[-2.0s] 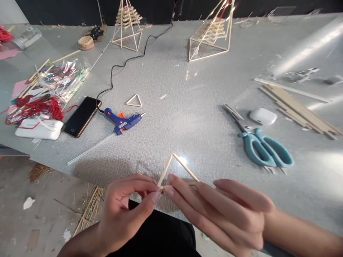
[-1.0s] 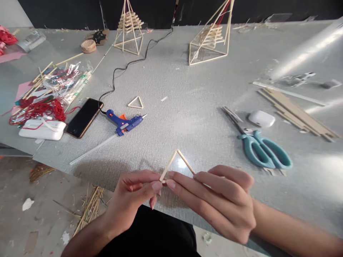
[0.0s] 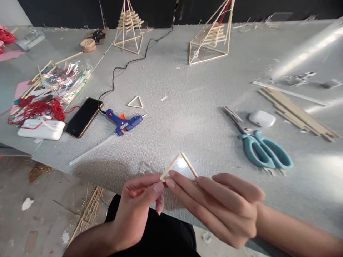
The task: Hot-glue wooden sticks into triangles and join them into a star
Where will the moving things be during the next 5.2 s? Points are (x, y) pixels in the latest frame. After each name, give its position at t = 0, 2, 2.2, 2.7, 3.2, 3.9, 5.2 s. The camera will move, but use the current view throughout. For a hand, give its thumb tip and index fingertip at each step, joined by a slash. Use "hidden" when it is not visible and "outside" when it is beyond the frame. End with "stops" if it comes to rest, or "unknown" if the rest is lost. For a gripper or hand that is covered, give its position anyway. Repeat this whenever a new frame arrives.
larger wooden stick triangle: (180, 170) (166, 177) (158, 177) (170, 181) (174, 183) (183, 169) (187, 167)
left hand: (162, 185)/(167, 182) (157, 169)/(160, 172) (159, 172)/(162, 177) (155, 173)/(160, 173) (155, 171)/(161, 170) (163, 165)/(168, 162) (163, 163)/(168, 158)

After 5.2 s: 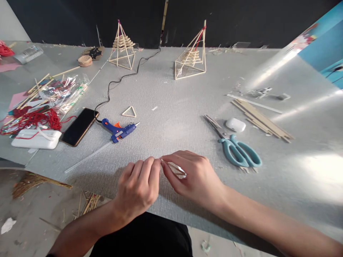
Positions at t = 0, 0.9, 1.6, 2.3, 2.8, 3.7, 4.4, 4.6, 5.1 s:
larger wooden stick triangle: (175, 169) (177, 169) (175, 169) (164, 181) (158, 188) (153, 182) (161, 162) stops
left hand: (155, 166)/(158, 162) (155, 165)/(160, 162) (154, 159)/(156, 161) (119, 194)/(124, 190) unknown
right hand: (165, 163)/(161, 165) (167, 164)/(162, 165) (167, 167)/(162, 165) (165, 183)/(153, 179) (163, 192)/(151, 190) (161, 184)/(150, 180) (171, 176)/(172, 174) (173, 179)/(173, 176) (168, 182)/(167, 173)

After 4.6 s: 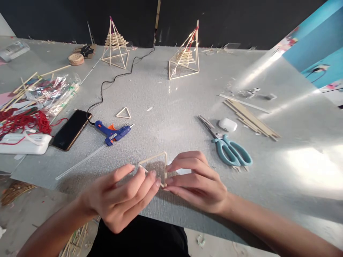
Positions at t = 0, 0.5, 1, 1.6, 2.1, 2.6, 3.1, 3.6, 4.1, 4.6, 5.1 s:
larger wooden stick triangle: (157, 168) (155, 169) (153, 169) (152, 179) (152, 183) (152, 182) (152, 185) (152, 181) (152, 180) stops
left hand: (147, 191)/(154, 186) (148, 185)/(159, 182) (160, 186)/(161, 186) (155, 187)/(156, 185) (156, 187)/(156, 187) (155, 184)/(154, 184) (152, 177)/(155, 180) (152, 171)/(154, 178) (153, 170)/(155, 176) (152, 166)/(156, 171) (152, 166)/(156, 171)
right hand: (168, 185)/(168, 182) (164, 188)/(162, 179) (163, 183)/(159, 179) (161, 181)/(157, 179) (162, 182)/(159, 181) (161, 182)/(157, 180) (161, 176)/(156, 179) (161, 173)/(156, 169) (163, 171)/(155, 169) (160, 170)/(156, 166) (158, 169)/(154, 168)

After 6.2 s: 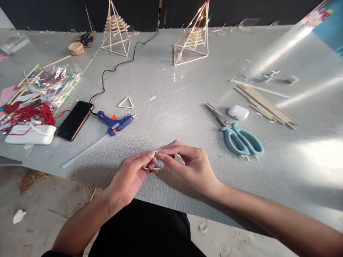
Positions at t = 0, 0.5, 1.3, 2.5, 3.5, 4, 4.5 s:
larger wooden stick triangle: (153, 163) (154, 163) (162, 162) (168, 137) (169, 131) stops
blue hot glue gun: (116, 124) (116, 124) (116, 124) (117, 104) (126, 128) (131, 143) (132, 143)
left hand: (154, 152)/(156, 162) (154, 151)/(158, 158) (150, 171)/(156, 170) (103, 112)/(110, 104) unknown
right hand: (159, 157)/(156, 156) (160, 155)/(157, 155) (166, 149)/(164, 149) (173, 137)/(169, 149) (174, 138)/(167, 131) stops

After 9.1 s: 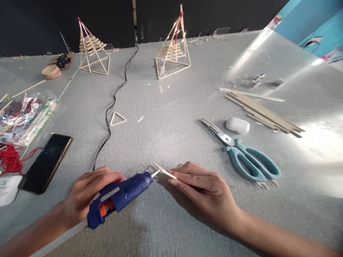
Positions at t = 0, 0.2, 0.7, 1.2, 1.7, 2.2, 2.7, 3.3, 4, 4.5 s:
blue hot glue gun: (121, 196) (115, 194) (117, 200) (125, 212) (125, 213) (124, 215) (124, 215) (123, 214) (125, 215) (128, 211)
left hand: (111, 195)/(121, 181) (108, 191)/(117, 179) (108, 200)/(119, 186) (116, 199)/(123, 196) (115, 203)/(122, 196) (109, 203)/(119, 196) (108, 197)/(119, 196) (106, 197)/(119, 193) (110, 196)/(122, 194) (116, 203)/(123, 192)
right hand: (173, 182)/(162, 173) (173, 181)/(163, 174) (173, 182)/(164, 175) (174, 183)/(164, 178) (174, 184)/(164, 178) (174, 183)/(165, 173) (174, 183)/(164, 173) (174, 184)/(165, 173) (173, 184)/(164, 175) (174, 184)/(163, 180)

